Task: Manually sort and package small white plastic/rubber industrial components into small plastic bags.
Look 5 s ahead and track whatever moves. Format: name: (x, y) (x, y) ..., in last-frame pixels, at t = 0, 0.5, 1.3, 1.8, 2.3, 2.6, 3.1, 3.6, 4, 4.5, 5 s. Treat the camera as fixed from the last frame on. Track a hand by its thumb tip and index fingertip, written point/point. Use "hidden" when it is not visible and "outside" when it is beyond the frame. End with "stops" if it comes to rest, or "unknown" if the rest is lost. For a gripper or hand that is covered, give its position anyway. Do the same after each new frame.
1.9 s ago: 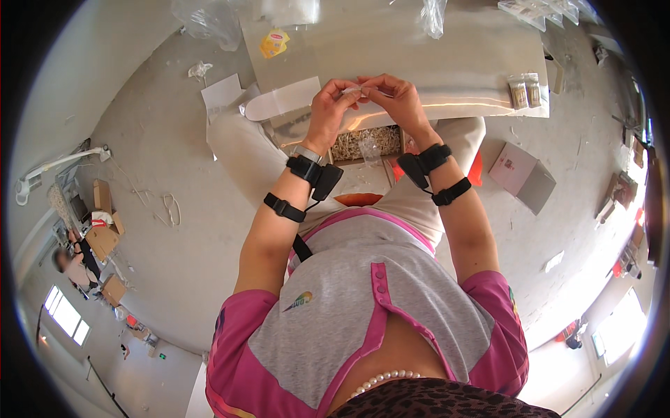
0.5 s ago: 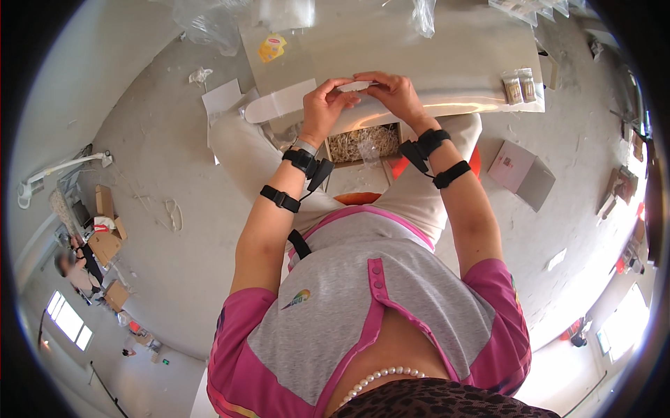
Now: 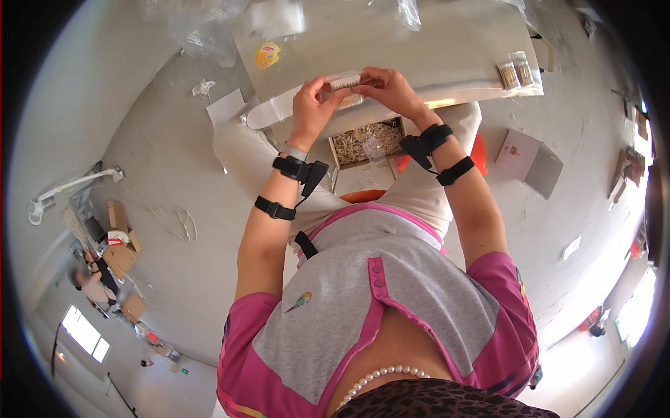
small clear packet of cotton swabs: (344, 84) (342, 107) (340, 118) (337, 134) (347, 150) (351, 151) (351, 185) (358, 193) (373, 196) (396, 155) (389, 150)
left hand: (344, 90)/(336, 77) (336, 86)/(338, 86) (340, 126)/(346, 98) (340, 148)/(342, 126) (348, 170)/(355, 149) (351, 171)/(357, 154) (354, 205)/(365, 190) (353, 210)/(369, 202) (364, 209)/(385, 199) (394, 194)/(409, 148) (381, 175)/(390, 126)
right hand: (358, 89)/(355, 79) (353, 89)/(336, 89) (352, 100)/(332, 101) (342, 156)/(323, 122) (332, 169)/(322, 169) (333, 168)/(325, 175) (341, 134)/(320, 167) (330, 154)/(315, 159) (344, 163)/(324, 166) (389, 108)/(374, 127) (396, 94)/(376, 115)

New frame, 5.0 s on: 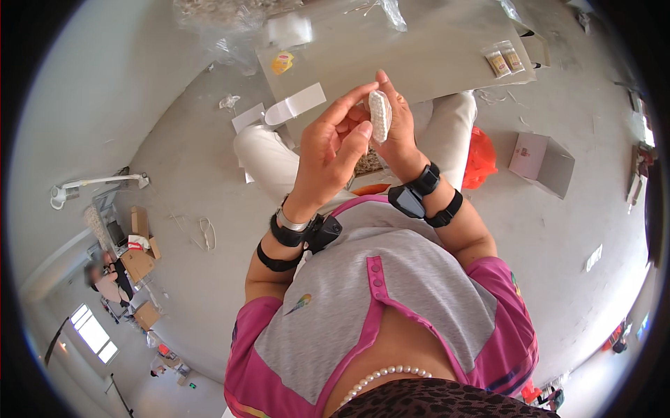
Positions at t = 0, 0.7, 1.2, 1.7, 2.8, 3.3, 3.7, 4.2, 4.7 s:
small clear packet of cotton swabs: (379, 116) (373, 126) (372, 129) (370, 133) (370, 139) (383, 128) (377, 130) (371, 135) (377, 127)
left hand: (367, 126)/(372, 87) (365, 131)/(376, 99) (360, 133)/(373, 102) (357, 140)/(376, 112) (369, 151)/(384, 122) (371, 146)/(389, 107) (375, 137)/(380, 111) (368, 141)/(378, 118) (370, 146)/(384, 111)
right hand: (384, 74)/(369, 93) (372, 85)/(344, 95) (372, 83)/(337, 96) (371, 82)/(337, 100) (368, 86)/(345, 103) (365, 89)/(350, 104) (353, 93)/(338, 97) (364, 85)/(342, 101) (358, 89)/(344, 101)

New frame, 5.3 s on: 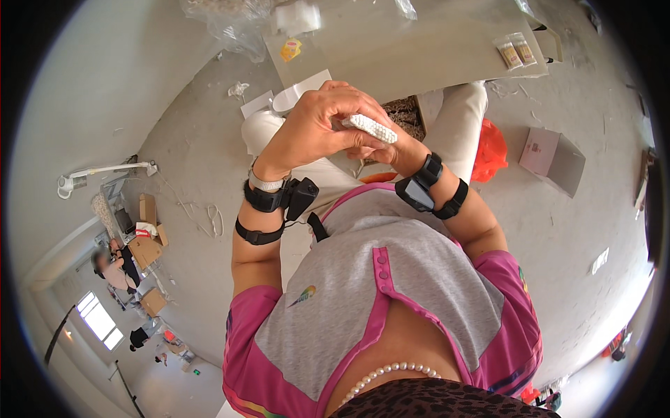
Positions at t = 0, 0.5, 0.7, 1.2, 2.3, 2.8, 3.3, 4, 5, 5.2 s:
small clear packet of cotton swabs: (370, 127) (373, 126) (371, 126) (371, 120) (371, 122) (371, 127) (374, 125) (371, 125) (359, 132) (355, 129)
left hand: (377, 144)/(383, 127) (379, 135)/(383, 122) (380, 141)/(384, 125) (351, 129)/(367, 93) (367, 128)/(378, 101) (369, 133)/(382, 112) (371, 131)/(381, 108) (368, 132)/(383, 105) (372, 151)/(376, 132) (371, 150)/(374, 130)
right hand: (345, 113)/(345, 118) (365, 129)/(347, 122) (357, 129)/(345, 126) (359, 83)/(344, 97) (361, 88)/(343, 87) (368, 77)/(352, 98) (368, 79)/(353, 97) (367, 79)/(352, 97) (343, 130)/(321, 113) (342, 151)/(318, 112)

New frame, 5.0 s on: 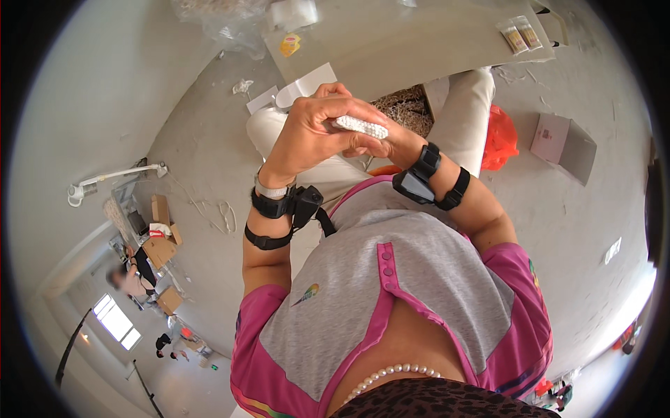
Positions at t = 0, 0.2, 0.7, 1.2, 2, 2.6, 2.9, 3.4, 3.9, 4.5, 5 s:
small clear packet of cotton swabs: (361, 126) (357, 123) (358, 122) (381, 73) (365, 71) stops
left hand: (375, 146)/(377, 126) (374, 144)/(375, 124) (372, 144)/(375, 107) (373, 89)/(374, 61) (365, 75)/(361, 61) (364, 69)/(364, 63) (362, 67)/(361, 62) (365, 69)/(363, 64) (362, 69)/(360, 64) (366, 69)/(366, 67) (364, 70)/(365, 66)
right hand: (345, 125)/(322, 108) (345, 146)/(319, 108) (342, 114)/(327, 104) (385, 49)/(391, 69) (373, 70)/(366, 60) (374, 68)/(368, 62) stops

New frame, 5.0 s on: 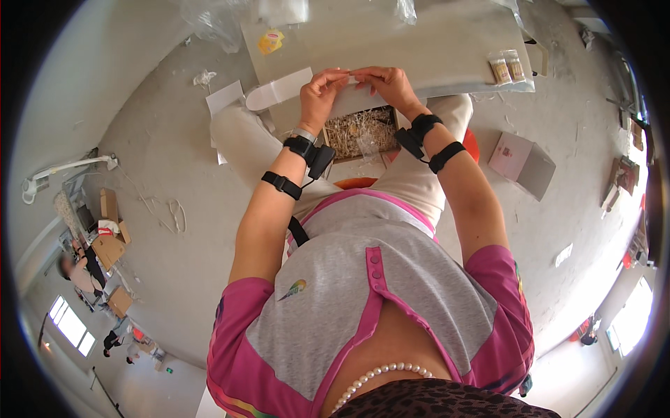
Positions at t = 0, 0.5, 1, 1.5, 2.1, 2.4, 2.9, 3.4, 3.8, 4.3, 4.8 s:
small clear packet of cotton swabs: (351, 80) (348, 79) (348, 81) (350, 81) (356, 104) (358, 116) (352, 117) (352, 115) (350, 113) (354, 110) (360, 111)
left hand: (346, 79)/(347, 75) (346, 76)/(344, 71) (348, 79)/(348, 78) (349, 77)/(349, 76) (344, 82)/(343, 81) (339, 89)/(339, 91) (331, 91)/(332, 93) (330, 92)/(332, 94) (331, 92)/(331, 97) (340, 93)/(336, 101) (344, 100)/(344, 105)
right hand: (360, 75)/(352, 72) (357, 74)/(350, 70) (358, 77)/(350, 76) (360, 75)/(354, 74) (359, 76)/(350, 82) (345, 99)/(342, 110) (337, 100)/(333, 110) (338, 99)/(334, 109) (341, 97)/(336, 105) (346, 96)/(343, 106) (353, 90)/(351, 99)

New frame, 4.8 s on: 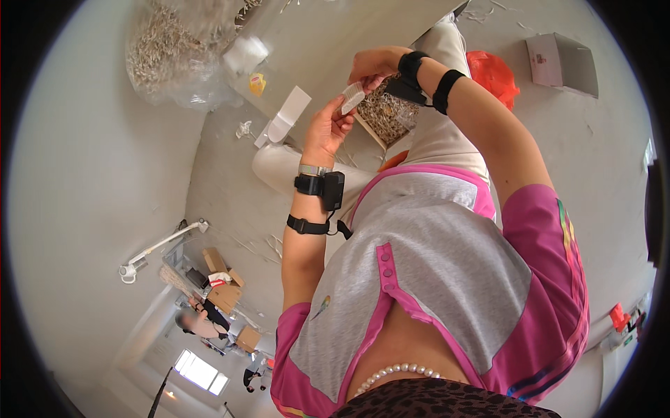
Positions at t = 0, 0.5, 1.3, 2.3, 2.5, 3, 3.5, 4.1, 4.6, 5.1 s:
small clear packet of cotton swabs: (352, 98) (347, 98) (373, 35) outside stops
left hand: (339, 96)/(345, 99) (335, 95)/(342, 97) (362, 41)/(364, 44) (384, 46)/(384, 41) (344, 106)/(344, 101) (307, 113)/(299, 108) (301, 15)/(286, 5) outside outside (296, 7)/outside
right hand: (347, 82)/(352, 89) (345, 87)/(352, 93) (385, 61)/(384, 80) (380, 104)/(379, 116) (376, 108)/(378, 118) (347, 75)/(346, 73) (366, 39)/(353, 18) (371, 48)/(356, 24) (373, 45)/(359, 24) (363, 46)/(349, 25)

